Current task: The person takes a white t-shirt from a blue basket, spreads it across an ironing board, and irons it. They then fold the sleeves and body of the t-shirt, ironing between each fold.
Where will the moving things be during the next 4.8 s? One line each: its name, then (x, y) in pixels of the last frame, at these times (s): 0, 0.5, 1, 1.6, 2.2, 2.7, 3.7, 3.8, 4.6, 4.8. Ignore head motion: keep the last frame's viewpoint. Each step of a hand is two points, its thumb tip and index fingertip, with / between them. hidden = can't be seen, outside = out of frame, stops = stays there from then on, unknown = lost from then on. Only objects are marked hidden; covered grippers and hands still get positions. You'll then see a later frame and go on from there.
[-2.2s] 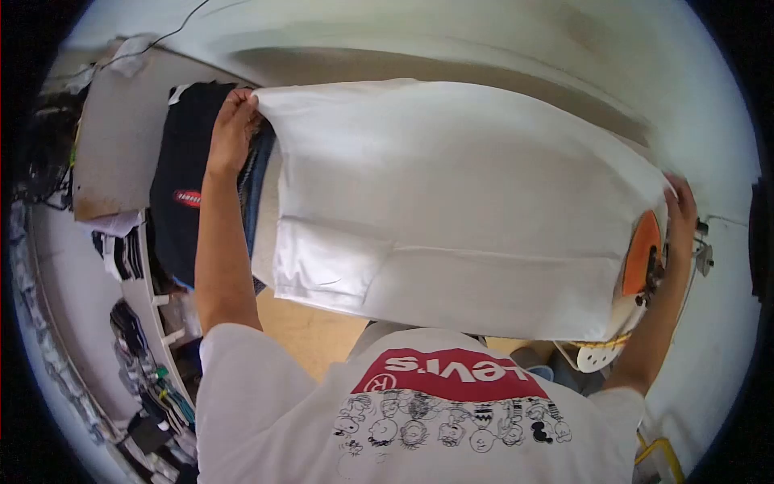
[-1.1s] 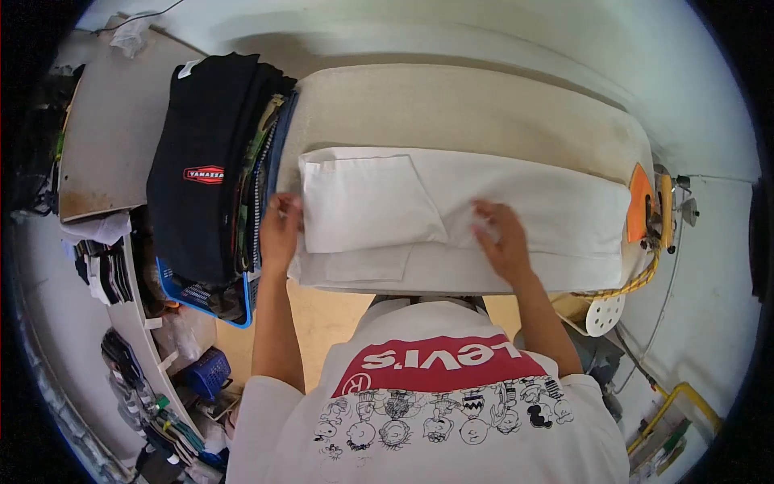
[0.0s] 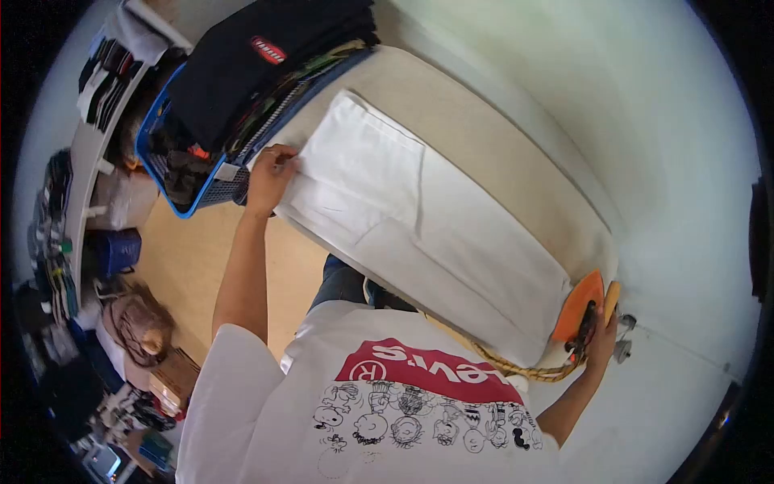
white t-shirt with black lettering: (417, 230) (400, 213) (459, 245) (459, 245) (459, 245) (460, 251) (380, 194) (385, 194) (523, 262) (498, 250)
orange steam iron: (585, 310) (354, 135) (299, 180) (378, 184) (580, 330) stops
left hand: (296, 158)/(292, 150) (294, 166)/(288, 161) (234, 185)/(236, 183) (240, 161)/(243, 163) (409, 232)/(423, 223) (435, 257)/(449, 249) (307, 149)/(311, 125) (325, 142)/(332, 112) (572, 223)/(575, 213) (489, 183)/(495, 169)
right hand: (602, 306)/(604, 302) (349, 118)/(373, 109) (288, 184)/(310, 166) (365, 182)/(393, 176) (600, 329)/(598, 334) (543, 325)/(558, 327) (418, 291)/(451, 269) (409, 298)/(444, 268) (550, 347)/(567, 338) (592, 341)/(607, 339)

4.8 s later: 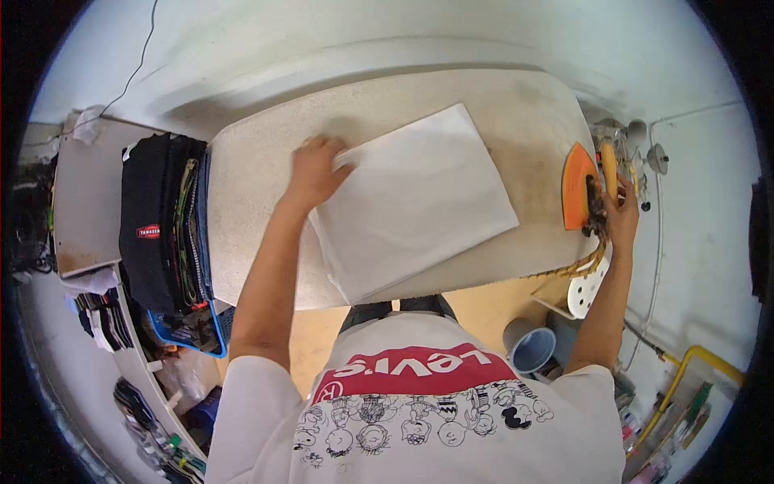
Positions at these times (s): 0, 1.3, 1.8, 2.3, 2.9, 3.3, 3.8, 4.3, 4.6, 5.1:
white t-shirt with black lettering: (411, 201) (369, 213) (403, 205) (360, 212) (360, 196) stops
orange steam iron: (588, 186) (343, 278) (533, 188) (545, 186) (551, 174) (488, 208) (317, 254) (299, 207) (290, 144) (519, 182)
left hand: (348, 158)/(344, 142) (274, 174)/(275, 174) (310, 179)/(304, 171) (237, 237)/(234, 224) (269, 259)/(259, 247) (266, 242)/(264, 241) (265, 240)/(261, 238) (223, 302)/(223, 302) (243, 290)/(241, 288) (426, 231)/(430, 212)
right hand: (605, 189)/(620, 173) (331, 316)/(343, 281) (547, 166)/(554, 174) (479, 110)/(471, 87) (581, 172)/(594, 157) (500, 214)/(517, 176) (321, 273)/(338, 243) (291, 194)/(324, 178) (271, 119)/(297, 120) (527, 167)/(536, 170)

